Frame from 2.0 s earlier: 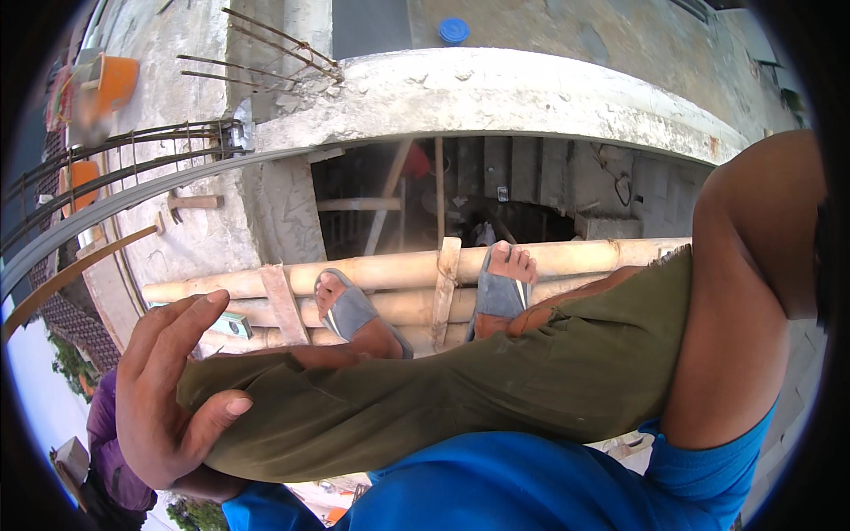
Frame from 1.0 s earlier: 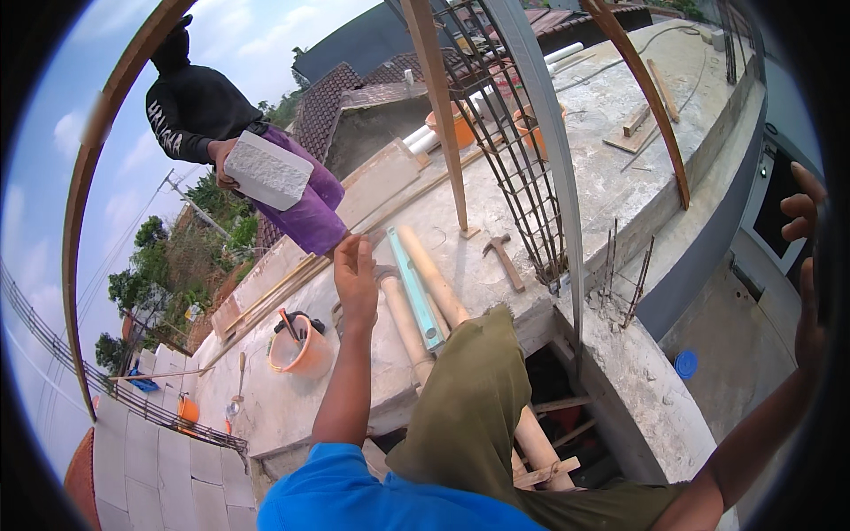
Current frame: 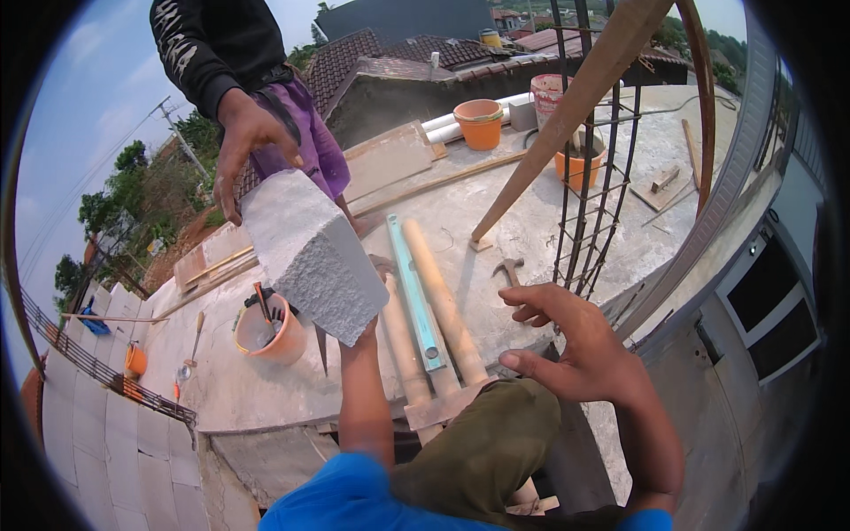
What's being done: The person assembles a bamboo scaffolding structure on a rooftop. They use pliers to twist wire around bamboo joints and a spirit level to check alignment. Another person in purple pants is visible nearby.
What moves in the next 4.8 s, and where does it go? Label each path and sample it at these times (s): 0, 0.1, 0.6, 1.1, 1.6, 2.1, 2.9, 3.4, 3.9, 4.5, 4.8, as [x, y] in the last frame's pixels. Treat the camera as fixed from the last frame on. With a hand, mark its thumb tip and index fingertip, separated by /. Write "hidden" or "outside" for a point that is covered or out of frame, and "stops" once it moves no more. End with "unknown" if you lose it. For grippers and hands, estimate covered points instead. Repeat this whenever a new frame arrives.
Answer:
light gray concrete block: [312, 255] [335, 275] [593, 333] [726, 393] [617, 354] [590, 341] [585, 344] [593, 347] stops
left hand: [310, 273]/[326, 247] [316, 296]/[330, 268] [326, 373]/[329, 343] [679, 410]/[676, 391] [525, 429]/[527, 424] [542, 384]/[543, 380] [578, 343]/[564, 344] [568, 338]/[566, 341] [565, 331]/[559, 331] stops
right hand: [509, 363]/[514, 291] [480, 344]/[490, 251] [659, 457]/[690, 300] [729, 452]/[772, 373] [625, 382]/[636, 342] [597, 369]/[608, 333] [595, 362]/[606, 335] [584, 384]/[608, 348] stops

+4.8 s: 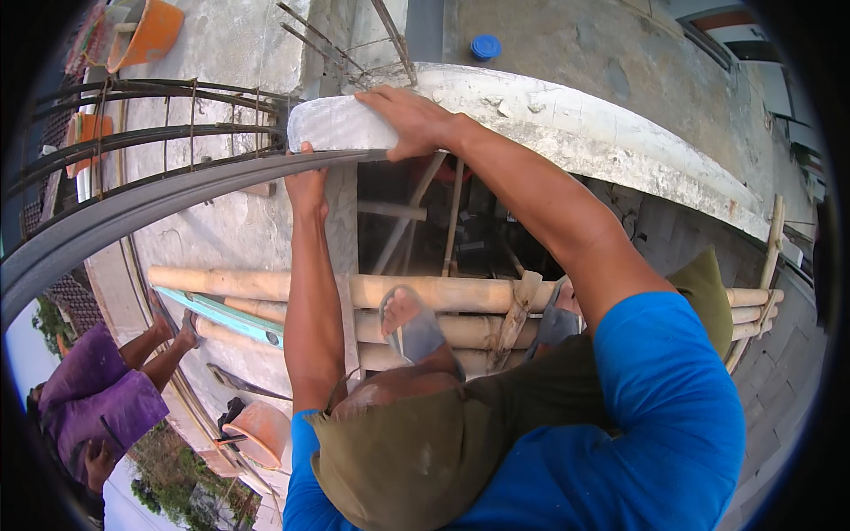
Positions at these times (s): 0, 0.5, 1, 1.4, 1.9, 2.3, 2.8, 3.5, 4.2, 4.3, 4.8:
left hand: [306, 143]/[299, 142] [308, 142]/[298, 142] [309, 142]/[303, 140] [308, 140]/[302, 139] [313, 138]/[287, 147] [312, 140]/[287, 148] [313, 138]/[287, 147] [308, 143]/[282, 148] [303, 144]/[290, 147] [303, 141]/[290, 144] [302, 173]/[293, 168]
right hand: [393, 150]/[361, 93] [392, 148]/[360, 93] [392, 148]/[361, 92] [393, 147]/[360, 92] [407, 154]/[379, 84] [409, 159]/[400, 93] [400, 155]/[397, 99] [404, 158]/[400, 91] [382, 96]/[361, 80] [361, 104]/[344, 93] [368, 90]/[360, 82]

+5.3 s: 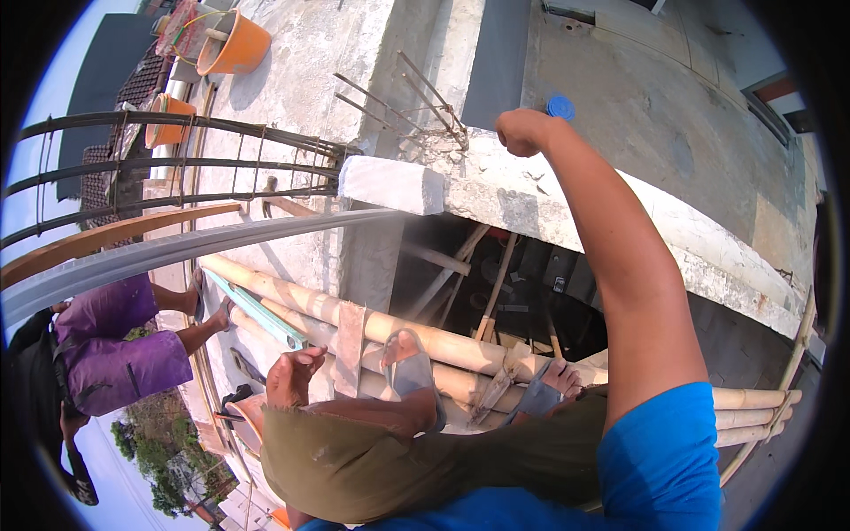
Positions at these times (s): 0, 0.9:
left hand: [280, 356]/[308, 351] [313, 510]/[272, 474]
right hand: [525, 147]/[520, 147] [418, 206]/[373, 167]

